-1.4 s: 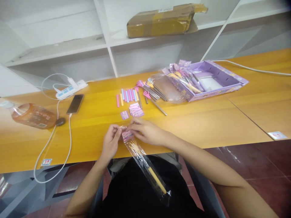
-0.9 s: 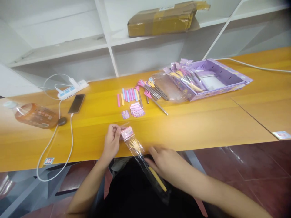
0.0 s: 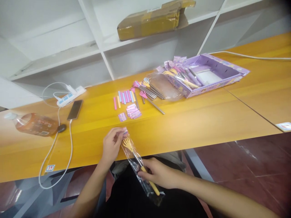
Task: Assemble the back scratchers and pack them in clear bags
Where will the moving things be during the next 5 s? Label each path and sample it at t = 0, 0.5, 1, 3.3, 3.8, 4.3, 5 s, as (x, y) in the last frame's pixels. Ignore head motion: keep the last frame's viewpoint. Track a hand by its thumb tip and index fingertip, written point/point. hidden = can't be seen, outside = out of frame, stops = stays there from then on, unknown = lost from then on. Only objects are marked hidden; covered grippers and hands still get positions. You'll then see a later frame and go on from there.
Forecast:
yellow back scratcher in clear bag: (141, 165) (142, 167) (142, 166) (182, 75) (187, 76) stops
left hand: (123, 132)/(125, 131) (125, 133)/(128, 136) (124, 134)/(125, 132) (122, 139)/(123, 133) (123, 139)/(124, 132) (117, 137)/(119, 135) (115, 109)/(113, 111)
right hand: (139, 174)/(140, 176) (139, 173)/(141, 175) (139, 173)/(139, 174) (189, 78)/(190, 77) (193, 76)/(193, 74) (158, 98)/(158, 100) (151, 106)/(156, 108)

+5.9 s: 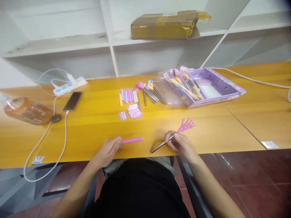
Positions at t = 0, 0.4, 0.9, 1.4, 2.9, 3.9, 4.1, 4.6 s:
telescopic rod with pink claw: (173, 136) (167, 145) (169, 136) (168, 132) (161, 132) stops
right hand: (172, 133)/(165, 142) (172, 130)/(169, 139) (192, 123)/(179, 131) (193, 123)/(180, 128) (183, 125)/(179, 120) (180, 126)/(178, 125) (180, 126)/(179, 126) (182, 127)/(179, 127)

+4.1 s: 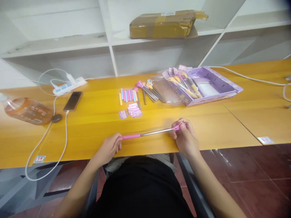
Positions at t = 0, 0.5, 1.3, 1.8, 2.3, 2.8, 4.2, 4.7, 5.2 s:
pink handle sleeve: (128, 137) (128, 137) (128, 138) (128, 138) (128, 140) (127, 140) (128, 142) (127, 141) (124, 143)
telescopic rod with pink claw: (162, 131) (162, 132) (162, 133) (157, 136) (156, 137) (155, 139) (152, 140) (152, 141) (150, 145)
left hand: (122, 137)/(121, 145) (122, 138)/(120, 146) (121, 138)/(120, 146) (121, 138)/(120, 146) (121, 138)/(119, 147) (126, 141)/(118, 145) (127, 142)/(118, 146) (124, 142)/(119, 147) (119, 139)/(116, 148)
right hand: (180, 124)/(179, 124) (182, 125)/(179, 125) (180, 127)/(177, 128) (169, 132)/(166, 132) (166, 131)/(166, 136) (163, 132)/(164, 138) (157, 134)/(158, 140) (155, 142)/(159, 137) (155, 146)/(156, 143)

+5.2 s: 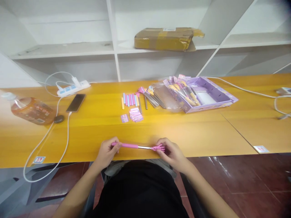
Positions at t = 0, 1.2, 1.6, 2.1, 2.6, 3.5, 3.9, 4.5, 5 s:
pink handle sleeve: (126, 145) (124, 149) (117, 148) (77, 146) (83, 148) (121, 145) (121, 145) (112, 143) (83, 147)
telescopic rod with pink claw: (151, 148) (149, 149) (147, 150) (158, 146) (157, 147) (143, 143) (144, 143) (146, 139) (156, 144)
left hand: (121, 141)/(117, 150) (129, 150)/(128, 151) (123, 144)/(123, 148) (83, 140)/(83, 148) (88, 144)/(89, 148) (124, 145)/(126, 144) (124, 145)/(126, 144) (115, 142)/(117, 144) (90, 142)/(89, 148)
right hand: (156, 149)/(157, 147) (153, 151)/(149, 151) (159, 154)/(152, 155) (221, 144)/(223, 148) (216, 146)/(215, 147) (147, 142)/(145, 143) (148, 142)/(147, 145) (163, 137)/(163, 140) (212, 142)/(215, 145)

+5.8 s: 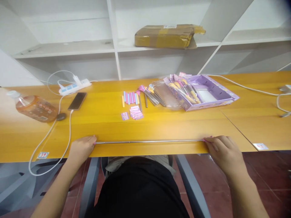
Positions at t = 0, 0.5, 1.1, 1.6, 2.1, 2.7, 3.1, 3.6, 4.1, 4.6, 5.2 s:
pink handle sleeve: (86, 144) (87, 139) (121, 142) (120, 141) (122, 140) (83, 141) (84, 142) (89, 140) (112, 137) (122, 139) (119, 130)
telescopic rod with pink claw: (155, 141) (151, 140) (144, 139) (142, 140) (144, 141) (154, 141) (153, 140) (154, 138) (151, 128) (144, 138) (123, 114)
left hand: (93, 139)/(92, 144) (93, 137)/(93, 140) (124, 141)/(126, 144) (127, 141)/(126, 144) (126, 140)/(127, 142) (90, 137)/(88, 143) (90, 138)/(90, 143) (95, 137)/(96, 141) (116, 134)/(116, 137) (126, 139)/(127, 142) (122, 129)/(122, 125)

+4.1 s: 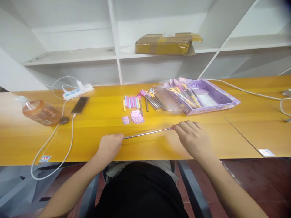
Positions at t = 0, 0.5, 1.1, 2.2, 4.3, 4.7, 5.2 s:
pink handle sleeve: (113, 140) (124, 143) (121, 134) (124, 137) hidden (134, 143) (134, 145)
telescopic rod with pink claw: (152, 132) (145, 142) (125, 118) (132, 122) hidden (148, 132) (150, 135)
clear plastic bag: hidden hidden (169, 101) (169, 101) (130, 135) (140, 144) (139, 148)
left hand: (117, 138)/(117, 141) (128, 143)/(129, 146) (123, 133)/(123, 128) (125, 138)/(129, 132) unknown
right hand: (178, 128)/(175, 131) (150, 141)/(151, 146) (181, 108)/(182, 103) (177, 112)/(175, 112) (142, 152)/(137, 148) (147, 136)/(146, 131) (154, 134)/(147, 136)

